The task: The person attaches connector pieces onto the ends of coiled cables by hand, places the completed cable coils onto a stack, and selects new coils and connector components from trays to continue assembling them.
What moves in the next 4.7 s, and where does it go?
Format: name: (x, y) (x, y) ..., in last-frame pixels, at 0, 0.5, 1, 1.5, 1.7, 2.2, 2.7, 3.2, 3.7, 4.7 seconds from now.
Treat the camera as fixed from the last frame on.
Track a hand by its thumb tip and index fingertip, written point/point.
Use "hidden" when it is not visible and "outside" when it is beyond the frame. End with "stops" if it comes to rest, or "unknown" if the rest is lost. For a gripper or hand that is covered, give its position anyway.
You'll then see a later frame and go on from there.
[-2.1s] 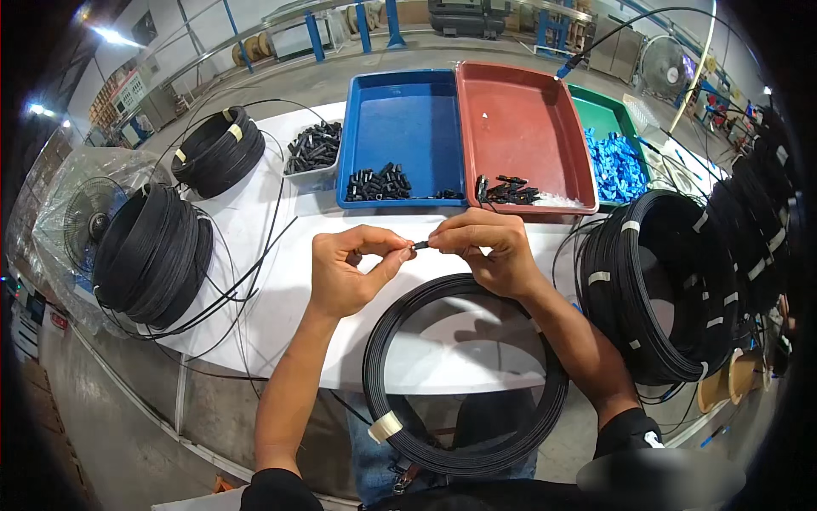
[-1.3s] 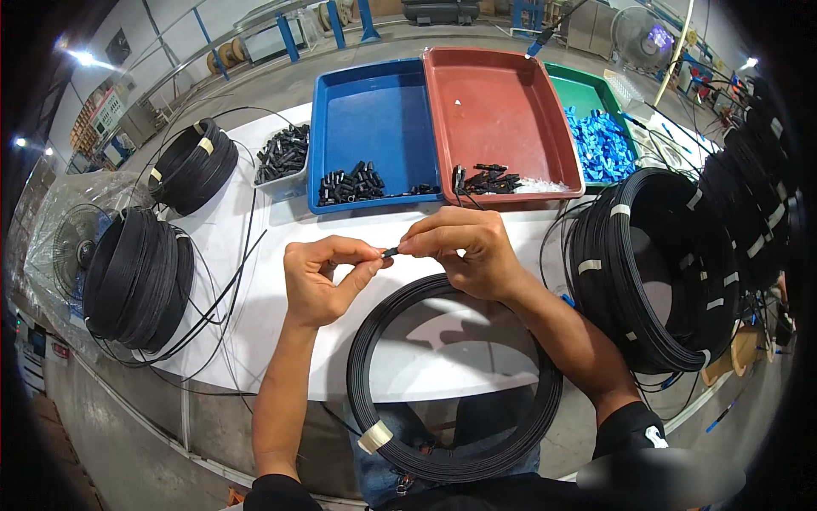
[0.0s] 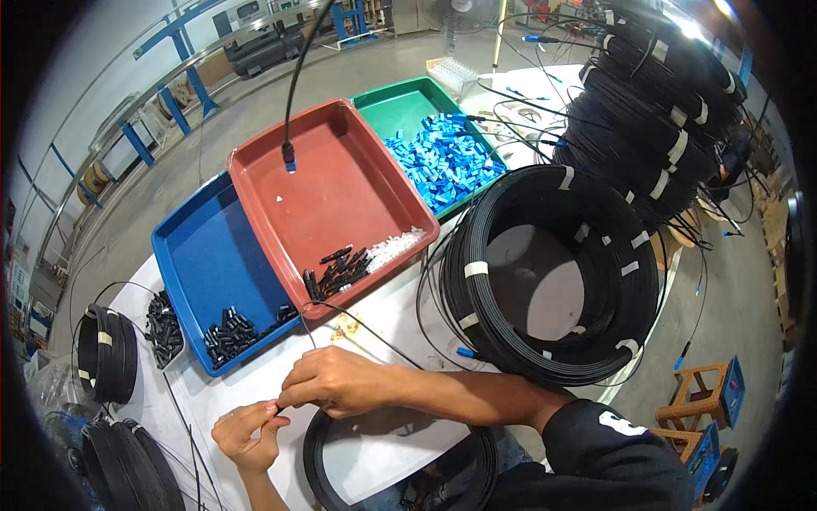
black cable coil with connector end: (398, 454) (402, 456) (460, 463) (454, 457) (455, 458) (450, 456) (396, 457) (397, 459) stops
small blue connector housing: hidden hidden hidden hidden hidden hidden (407, 161) (207, 372) (251, 383) (276, 409)
left hand: (284, 415)/(268, 408) (367, 270)/(358, 247) (439, 183)/(457, 176) (420, 161)/(428, 153) (438, 167)/(451, 154) (412, 176)/(430, 171) (406, 168)/(405, 139) (207, 382)/(191, 360) (252, 391)/(240, 385) (285, 410)/(257, 400)
right hand: (316, 400)/(286, 401) (317, 413)/(310, 406) (322, 403)/(313, 399) (323, 389)/(315, 385) (323, 391)/(314, 386) (322, 390)/(311, 385) (321, 407)/(307, 405) (307, 395)/(287, 389) (307, 389)/(294, 372) (315, 380)/(298, 374)

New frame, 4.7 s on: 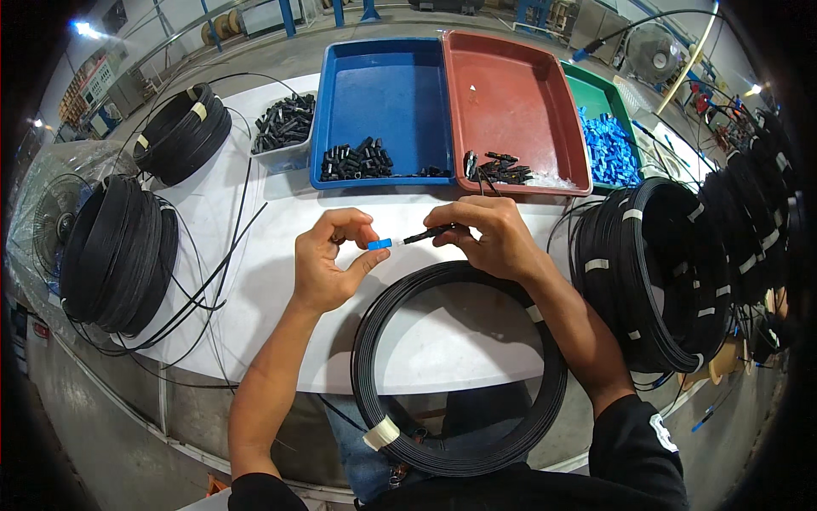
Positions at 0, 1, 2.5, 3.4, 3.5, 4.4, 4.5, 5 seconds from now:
small blue connector housing: (379, 244) hidden (398, 259) (380, 252) (380, 252) (400, 284) stops
left hand: (385, 253)/(369, 222) (406, 262)/(405, 244) (406, 269)/(386, 209) (385, 259)/(317, 203) (385, 259)/(318, 204) (407, 294)/(377, 286) (410, 295)/(383, 290) (412, 300)/(382, 290)
right hand: (438, 240)/(431, 221) (439, 253)/(417, 245) (439, 254)/(445, 234) (439, 245)/(447, 228) (440, 246)/(446, 229) (436, 265)/(430, 255) (433, 269)/(426, 258) (438, 275)/(435, 262)

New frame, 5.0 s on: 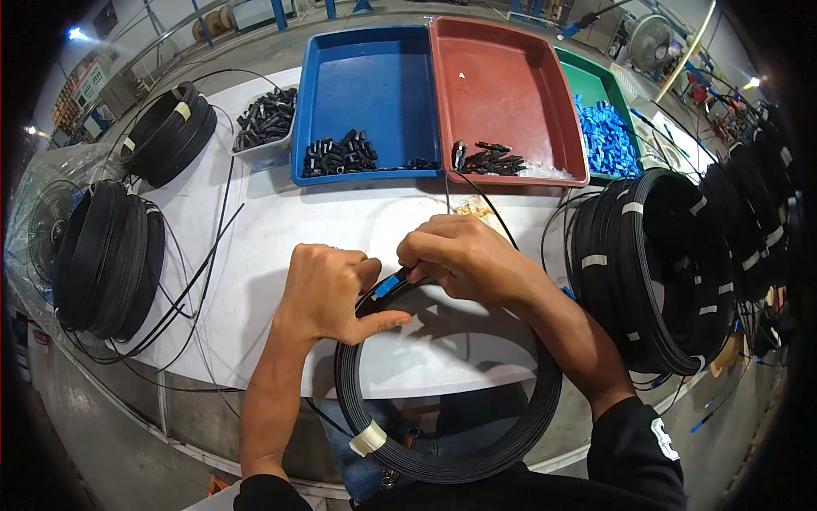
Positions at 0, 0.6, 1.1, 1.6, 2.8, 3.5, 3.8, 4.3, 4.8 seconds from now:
black cable coil with connector end: (448, 376) (444, 376) (445, 376) (445, 373) (444, 371) (446, 376) (460, 410) (565, 459) (543, 415)
small blue connector housing: (386, 286) (400, 285) (402, 283) (396, 263) (375, 289) (296, 268) (265, 295) (594, 357) (497, 139)
left hand: (396, 301)/(365, 291) (395, 297)/(378, 298) (403, 303)/(383, 302) (385, 284)/(369, 284) (332, 272)/(331, 262) (313, 410)/(308, 395) (333, 444)/(328, 423) (355, 507)/(342, 490) (379, 506)/(328, 408)
right hand: (423, 274)/(418, 261) (427, 267)/(424, 258) (426, 271)/(423, 264) (427, 248)/(421, 246) (413, 257)/(395, 254) (397, 475)/(364, 434) (444, 482)/(385, 456) (646, 458)/(701, 351) (658, 441)/(700, 343)

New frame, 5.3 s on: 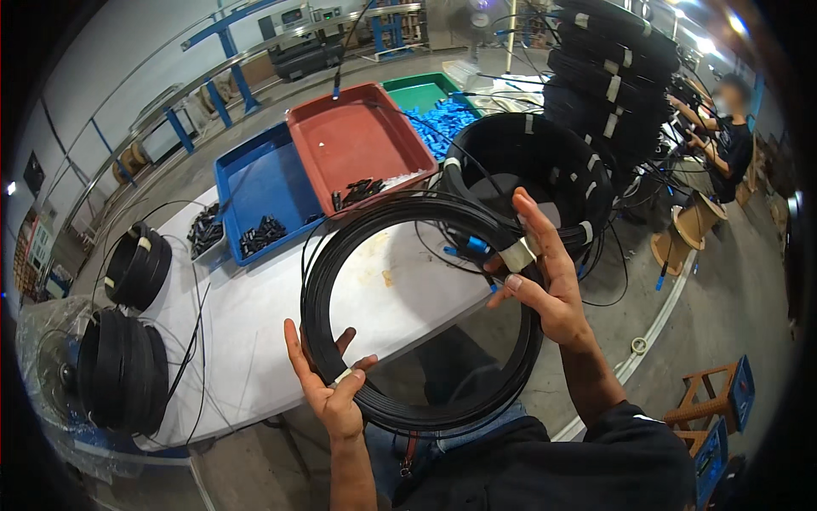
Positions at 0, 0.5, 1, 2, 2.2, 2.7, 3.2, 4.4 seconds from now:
black cable coil with connector end: (424, 313) (470, 255) (542, 169) (536, 173) (530, 170) (525, 179) (527, 182) (530, 157)
left hand: (357, 377)/(288, 321) (381, 291)/(350, 192) (472, 123)/(493, 78) (466, 127)/(493, 85) (460, 126)/(487, 83) (470, 132)/(497, 105) (481, 133)/(505, 107) (391, 303)/(387, 258)
right hand: (516, 283)/(526, 195) (580, 218)/(575, 176) (638, 182)/(647, 146) (655, 160)/(612, 145) (649, 144)/(597, 134) (646, 147)/(649, 154) (596, 170)/(624, 136) (468, 277)/(464, 253)

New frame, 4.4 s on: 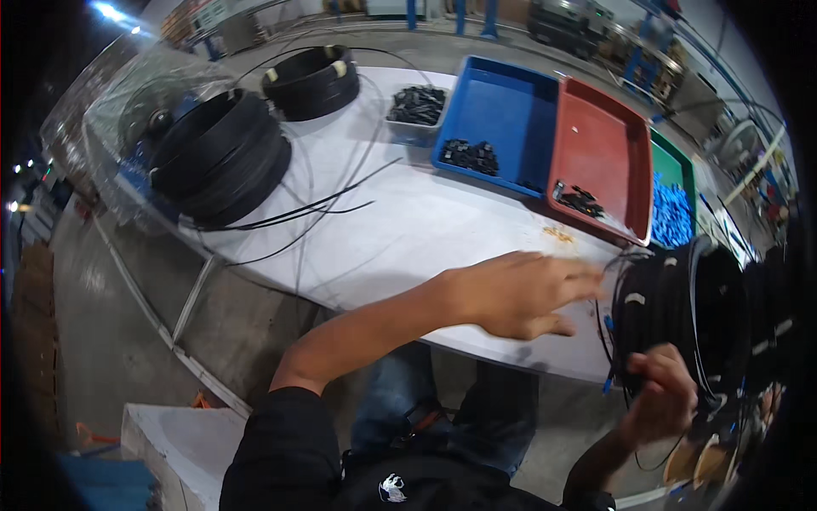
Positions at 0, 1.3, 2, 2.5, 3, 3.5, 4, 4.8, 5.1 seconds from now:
black cable coil with three tape bands: (308, 70) (317, 69) (309, 74) (346, 49) (436, 103) (434, 286) (454, 288) (475, 299) (466, 299)
left hand: (569, 337)/(592, 295) (302, 58)/(308, 52) (323, 85)/(311, 59) (363, 73)/(338, 43) (328, 55)/(297, 44) (391, 220)/(417, 173) (470, 232)/(494, 197) (442, 444)/(462, 431) (456, 417)/(422, 377)
right hand: (651, 387)/(659, 364) (377, 118)/(376, 121) (339, 50)/(351, 72) (369, 25)/(380, 24) (551, 127)/(542, 134) (449, 374)/(444, 357) (413, 368)/(384, 371) (514, 145)/(517, 129) (502, 142)/(499, 133)

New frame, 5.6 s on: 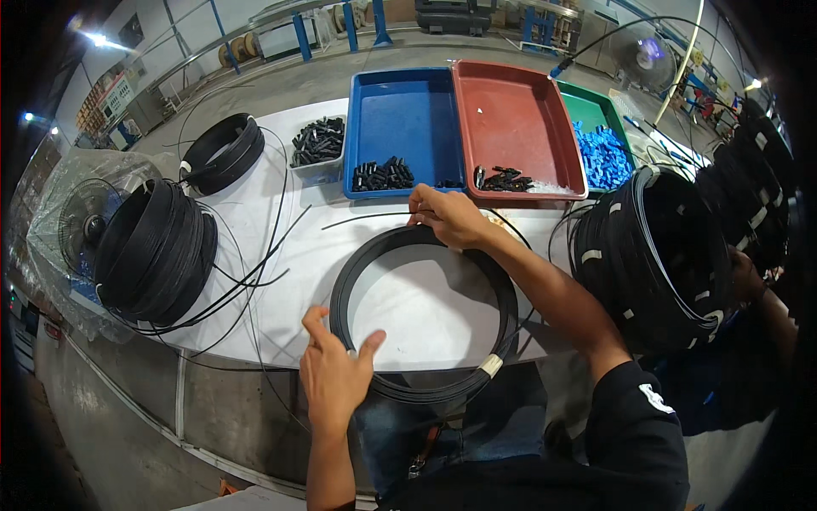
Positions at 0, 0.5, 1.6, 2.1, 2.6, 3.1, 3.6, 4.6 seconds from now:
black cable coil with three tape bands: (424, 313) (439, 312) stops
left hand: (367, 330)/(322, 312) (383, 269)/(374, 243) (633, 286)/(657, 271) (639, 262)/(656, 235) (620, 250)/(659, 211) (394, 166)/(399, 157) (398, 175)/(403, 168) (398, 179)/(408, 178)
right hand: (419, 215)/(417, 208) (463, 201)/(458, 190) (433, 199)/(429, 194) (456, 214)/(452, 210) (470, 230)/(462, 218) (488, 212)/(471, 199) (487, 199)/(478, 190) (470, 194)/(468, 188)

